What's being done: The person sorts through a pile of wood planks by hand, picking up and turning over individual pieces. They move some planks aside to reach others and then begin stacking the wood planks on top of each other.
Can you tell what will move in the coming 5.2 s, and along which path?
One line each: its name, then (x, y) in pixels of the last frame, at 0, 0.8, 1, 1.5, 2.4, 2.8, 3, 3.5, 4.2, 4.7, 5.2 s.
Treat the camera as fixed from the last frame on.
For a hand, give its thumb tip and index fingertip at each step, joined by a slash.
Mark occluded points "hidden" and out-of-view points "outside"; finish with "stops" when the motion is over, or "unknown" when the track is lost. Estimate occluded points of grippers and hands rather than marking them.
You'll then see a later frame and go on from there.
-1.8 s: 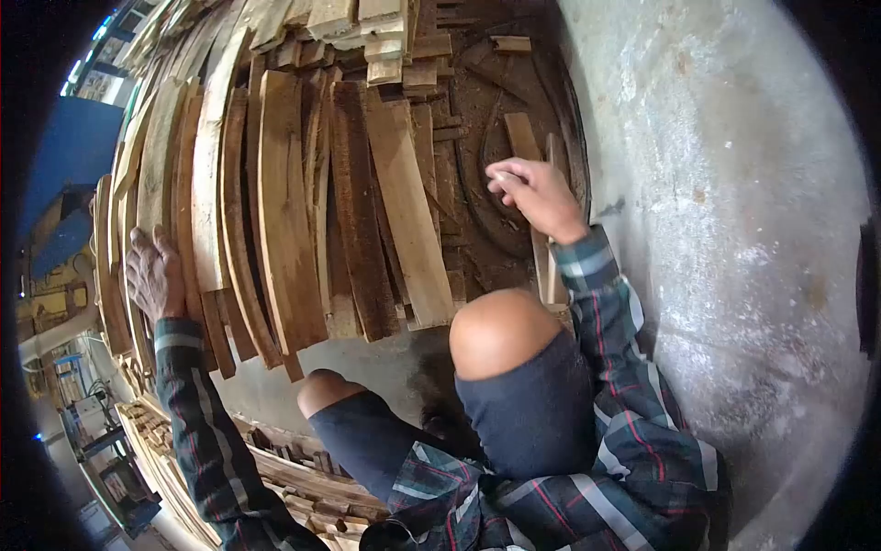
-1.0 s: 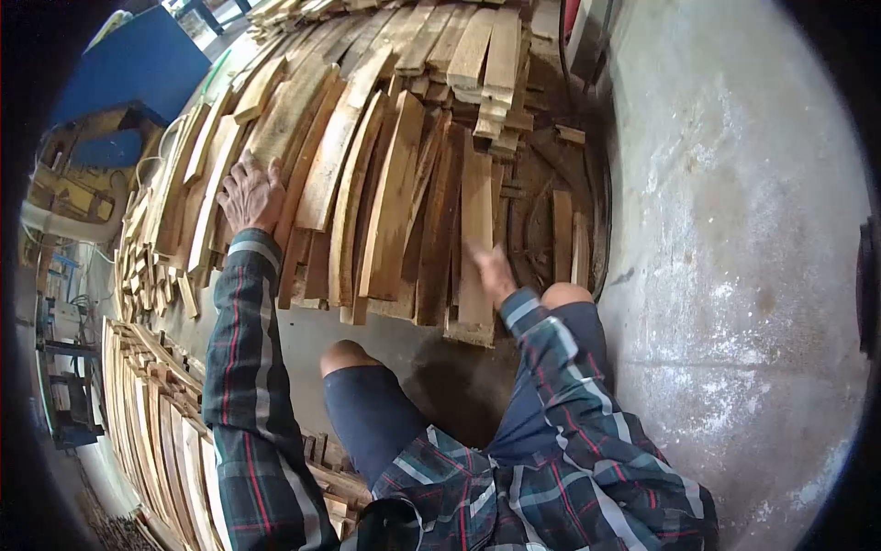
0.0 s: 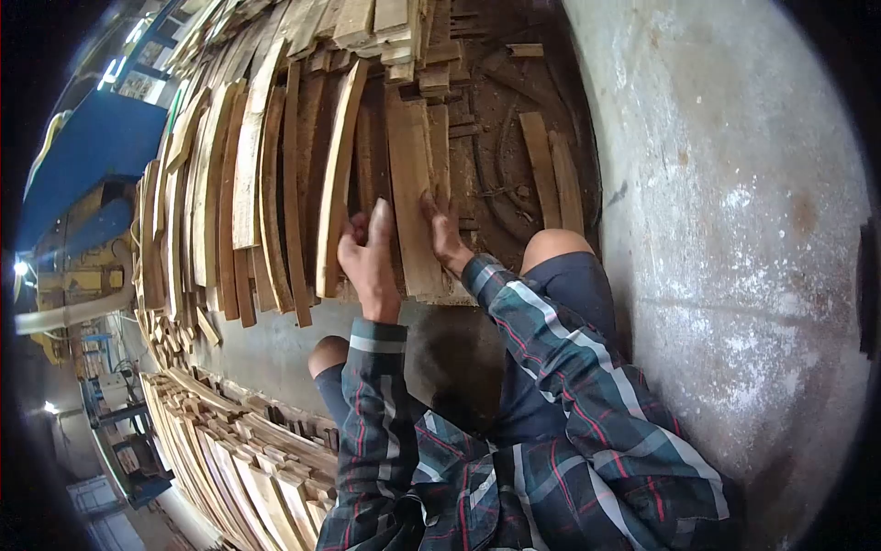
thick yellowish wood plank: (337, 176) (213, 204) stops
rough dark plank with pale edge: (373, 154) (373, 154) (373, 154) (334, 202) hidden hidden hidden hidden hidden hidden hidden
smooth pale wood plank: (412, 190) (414, 190) (412, 193) (413, 200) (404, 180) (393, 192) (395, 188) (433, 181) stops
left hand: (381, 207)/(375, 208) (279, 208)/(260, 191) (396, 239)/(354, 219) (360, 258)/(337, 252) (423, 219)/(383, 185) (413, 219)/(382, 207) (418, 216)/(389, 208) (451, 226)/(407, 192) (440, 238)/(405, 205) (450, 244)/(403, 203) (444, 245)/(403, 204)
right hand: (420, 195)/(432, 182) (434, 188)/(420, 194) (441, 183)/(405, 196) (433, 187)/(423, 187) (473, 192)/(458, 196) (464, 197)/(454, 199) (462, 201)/(452, 208) (467, 197)/(441, 195) (474, 183)/(485, 186) (524, 24)/(531, 38) (463, 23)/(461, 35)

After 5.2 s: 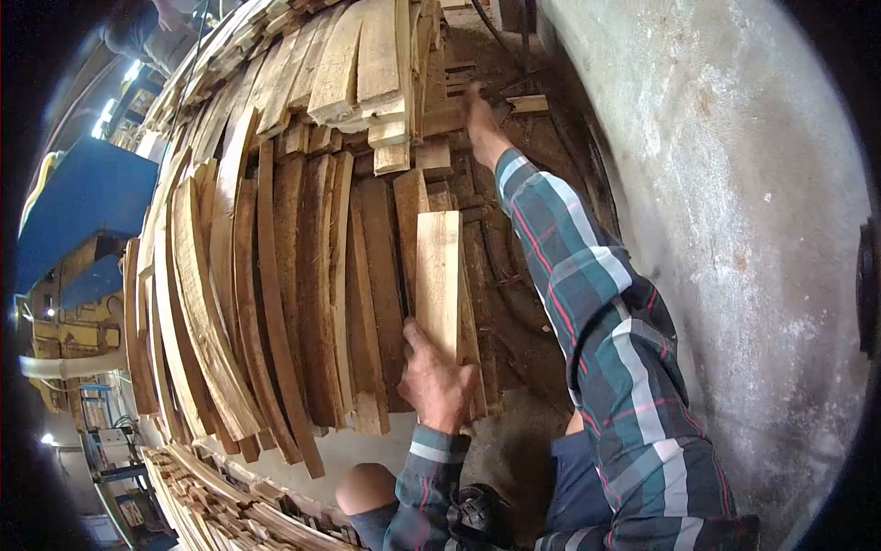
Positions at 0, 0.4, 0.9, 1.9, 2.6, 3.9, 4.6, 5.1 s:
smooth pale wood plank: (438, 296) (441, 296) (411, 324) (453, 296) (399, 299) (455, 326) stops
left hand: (462, 367)/(411, 323) (463, 359)/(410, 320) (443, 376)/(390, 340) (467, 353)/(425, 309) (437, 344)/(374, 321) (422, 448)/(397, 439) (383, 409)/(357, 411) (368, 412)/(348, 407)
right hand: (465, 83)/(461, 95) (490, 231)/(483, 239) (482, 306)/(462, 294) (473, 311)/(448, 314) (493, 284)/(448, 287) (459, 292)/(443, 287) (448, 297)/(448, 287) (456, 292)/(442, 289)

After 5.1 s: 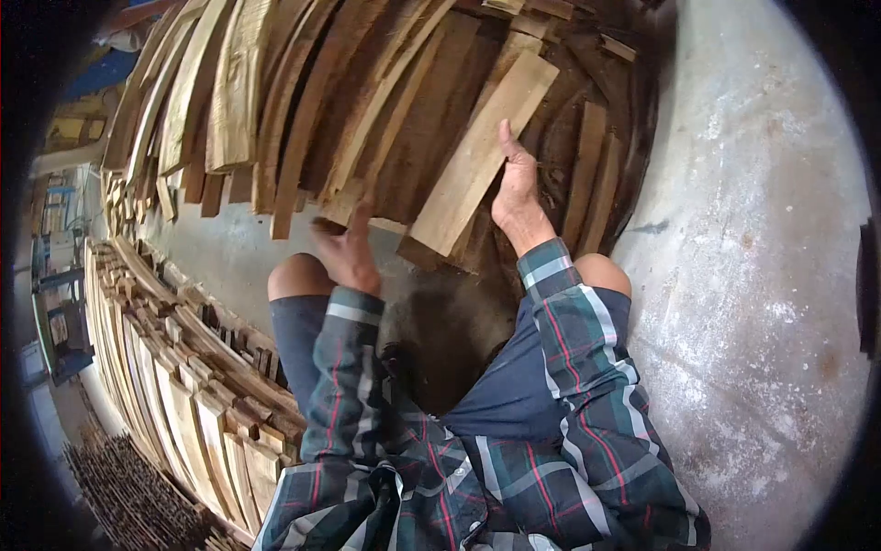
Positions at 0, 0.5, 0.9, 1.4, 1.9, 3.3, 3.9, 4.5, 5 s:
smooth pale wood plank: (482, 154) (482, 153) (485, 152) (486, 154) (490, 156) (488, 148) (497, 154) (448, 132) (456, 113)
mottled narrow wood plank: (429, 124) (431, 116) (438, 123) (435, 127) (430, 135) (472, 93) (479, 91) (485, 37) (485, 37)
left hand: (360, 201)/(336, 196) (392, 193)/(370, 184) (386, 199)/(362, 194) (391, 202)/(376, 205) (373, 222)/(374, 213) (483, 120)/(436, 99) (472, 133)/(439, 96) (400, 255)/(390, 212) (442, 183)/(402, 147)
right hand: (508, 124)/(483, 126) (504, 119)/(486, 121) (504, 120)/(491, 125) (507, 119)/(488, 122) (512, 118)/(491, 123) (506, 122)/(478, 130) (505, 126)/(488, 126) (441, 117)/(431, 110) (540, 123)/(516, 134)

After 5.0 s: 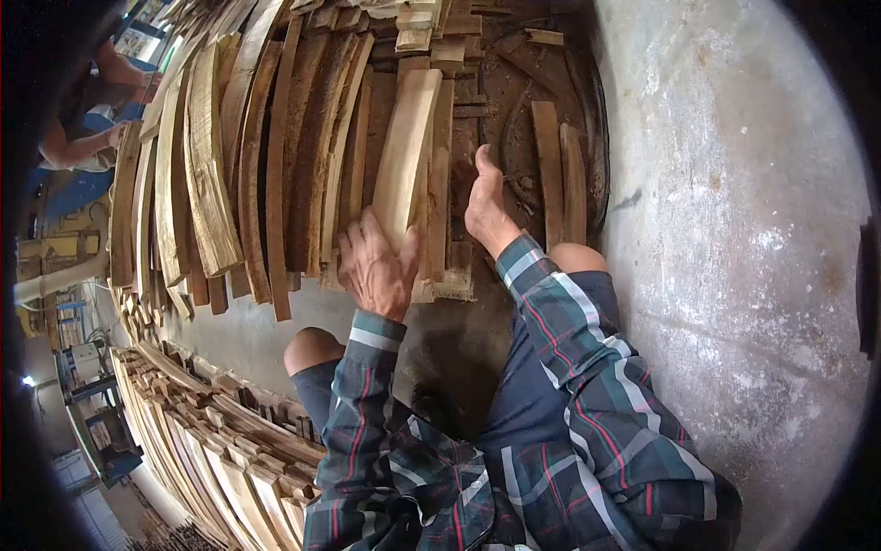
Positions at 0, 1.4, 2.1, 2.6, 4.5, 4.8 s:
smooth pale wood plank: (403, 163) (383, 175) (383, 156) (388, 169) stops
mottled narrow wood plank: (440, 172) (428, 167) (426, 161) (427, 130) (439, 169) (439, 169)
left hand: (408, 231)/(364, 210) (402, 238)/(360, 198) (396, 224)/(375, 218) (407, 242)/(392, 222) (188, 147)/(173, 129) (187, 149)/(174, 130)
right hand: (484, 143)/(470, 159) (445, 169)/(425, 166) (442, 149)/(454, 136) (404, 146)/(444, 113) outside (488, 49)/(497, 55)

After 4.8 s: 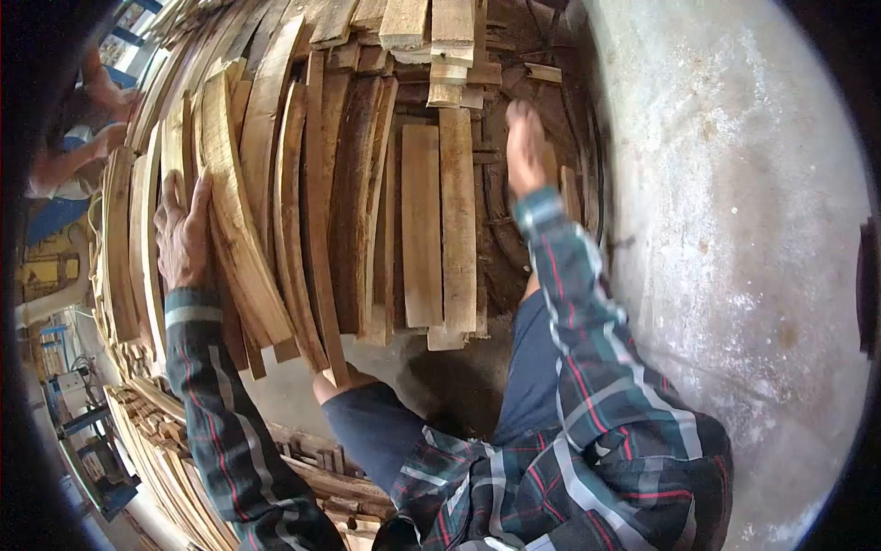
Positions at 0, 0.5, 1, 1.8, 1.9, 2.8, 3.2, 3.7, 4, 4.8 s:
smooth pale wood plank: (421, 225) (421, 225) (421, 225) (421, 225) (421, 225) (415, 242) (542, 246) (547, 212) stops
mottled narrow wood plank: (457, 220) (460, 204) (450, 218) (525, 247) (522, 242) (509, 246) stops
dusty brown wood plank: hidden hidden hidden hidden hidden hidden (422, 280) (422, 280) (422, 280) (430, 261)
left hand: (199, 200)/(180, 174) (207, 182)/(167, 180) (209, 181)/(171, 171) (195, 193)/(190, 160) (204, 186)/(182, 161) (206, 180)/(169, 171) (207, 182)/(169, 168) (192, 188)/(190, 159) (192, 187)/(190, 156) (330, 314)/(281, 292)
right hand: (511, 105)/(513, 105) (446, 264)/(471, 238) (443, 272)/(470, 239) (525, 276)/(546, 257) (519, 268)/(540, 251) (411, 271)/(433, 270) (532, 258)/(550, 255) (405, 235)/(416, 189) (398, 197)/(394, 163) (400, 142)/(393, 123)

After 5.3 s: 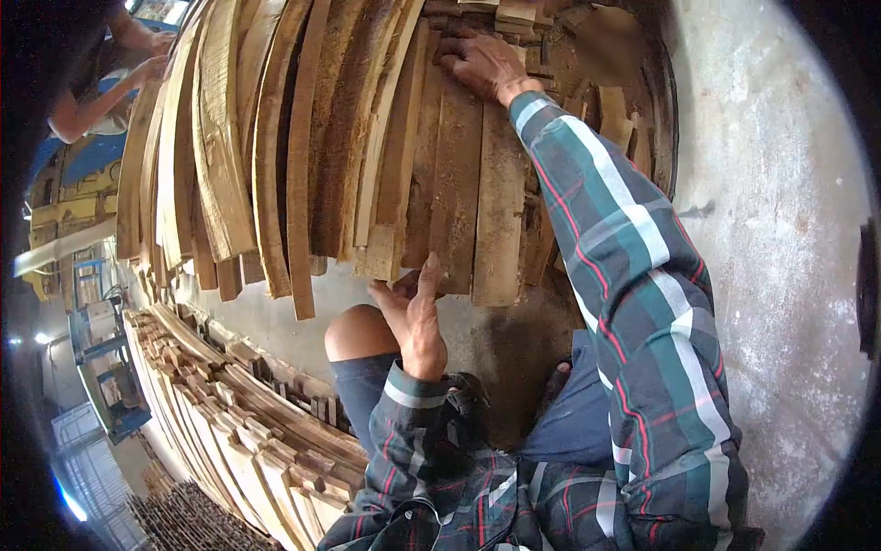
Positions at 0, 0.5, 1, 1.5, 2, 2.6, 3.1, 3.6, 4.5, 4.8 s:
dusty brown wood plank: (457, 179) (454, 175) (468, 183) (443, 168) (457, 163) (457, 163) (457, 163) (470, 174) (482, 149) (488, 141)
left hand: (424, 262)/(404, 253) (412, 261)/(391, 249) (405, 266)/(403, 258) (389, 260)/(383, 255) (352, 148)/(324, 66) (279, 156)/(263, 107) (459, 283)/(461, 233) (466, 288)/(458, 229) (493, 280)/(478, 224) (489, 287)/(470, 241)
right hand: (447, 60)/(442, 49) (441, 54)/(438, 25) (469, 51)/(463, 23) (428, 37)/(444, 20) (460, 72)/(490, 46) (337, 128)/(384, 72) (507, 135)/(523, 113) (509, 137)/(505, 117) (483, 86)/(481, 94) (494, 85)/(503, 93)

